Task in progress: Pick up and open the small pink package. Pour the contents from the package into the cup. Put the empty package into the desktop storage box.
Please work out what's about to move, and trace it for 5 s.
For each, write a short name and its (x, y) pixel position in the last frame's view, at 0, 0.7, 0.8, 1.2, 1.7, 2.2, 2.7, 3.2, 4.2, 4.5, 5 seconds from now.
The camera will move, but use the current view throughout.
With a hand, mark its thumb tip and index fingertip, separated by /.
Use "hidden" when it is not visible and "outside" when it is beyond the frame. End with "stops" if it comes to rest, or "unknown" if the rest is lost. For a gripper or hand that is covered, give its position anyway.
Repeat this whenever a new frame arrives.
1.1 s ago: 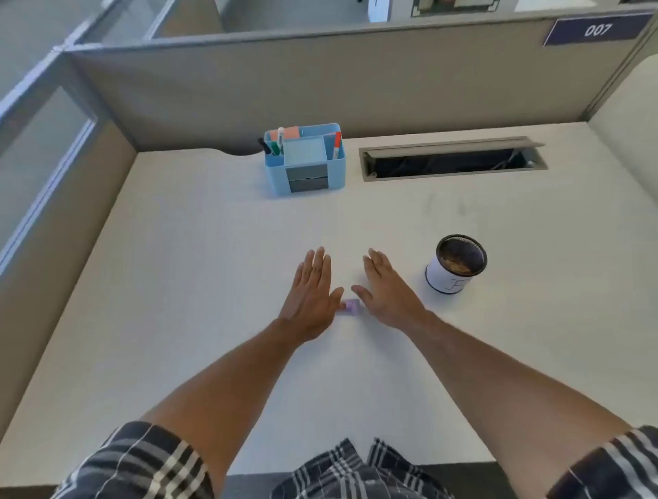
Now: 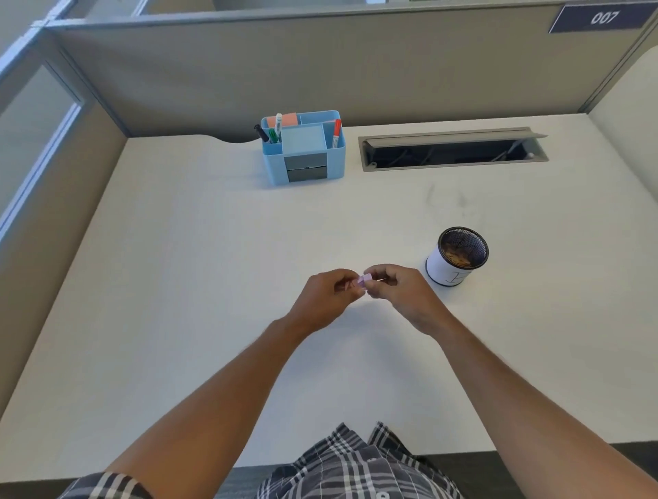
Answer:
small translucent pink container: (357, 282) (363, 272) (363, 270) (365, 266) (417, 240) (458, 234) (438, 222) (424, 228) (413, 227) stops
small pink cap: (367, 278) (372, 268) (373, 265) (380, 258) (471, 223) (500, 224) (484, 223) (453, 220) (432, 222) stops
left hand: (362, 288)/(361, 285) (368, 274)/(372, 275) (368, 272)/(373, 272) (363, 270)/(372, 265) (408, 246)/(417, 225) (452, 236)/(466, 208) (421, 226)/(425, 219) (405, 235)/(409, 227) (395, 238)/(396, 225) (392, 234)/(396, 227) (397, 243)/(402, 224)
right hand: (364, 282)/(363, 279) (371, 272)/(367, 274) (372, 270)/(369, 272) (380, 263)/(377, 260) (473, 225)/(471, 222) (500, 227)/(499, 224) (484, 227)/(483, 220) (454, 222)/(452, 217) (434, 223)/(431, 218) (431, 225)/(431, 214) (435, 221)/(432, 218)

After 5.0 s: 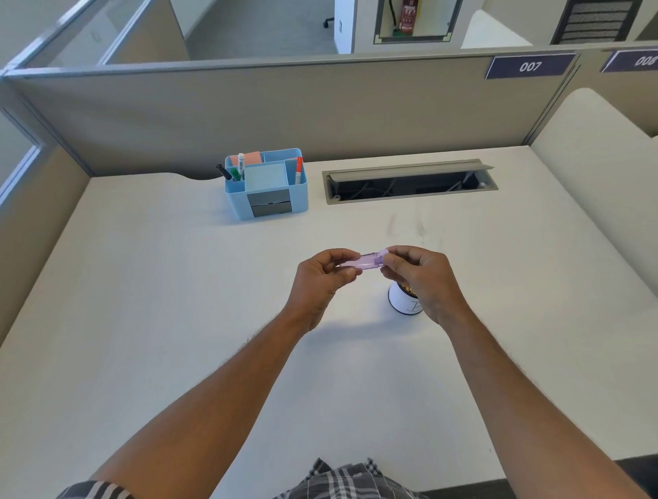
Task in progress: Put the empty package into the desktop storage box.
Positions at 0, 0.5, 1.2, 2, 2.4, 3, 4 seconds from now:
small translucent pink container: (365, 262) (365, 263) (365, 261) (364, 261) (362, 263) (333, 266) (260, 179)
small pink cap: (382, 257) (381, 258) (383, 256) (381, 256) (378, 257) (349, 262) (273, 177)
left hand: (352, 277)/(356, 259) (350, 274)/(352, 259) (346, 261)/(354, 261) (349, 265)/(352, 259) (346, 269)/(349, 258) (326, 277)/(325, 261) (252, 181)/(252, 173)
right hand: (385, 255)/(381, 253) (383, 263)/(380, 254) (383, 256)/(380, 253) (381, 260)/(379, 251) (378, 263)/(375, 254) (350, 267)/(347, 259) (294, 304)/(303, 287)

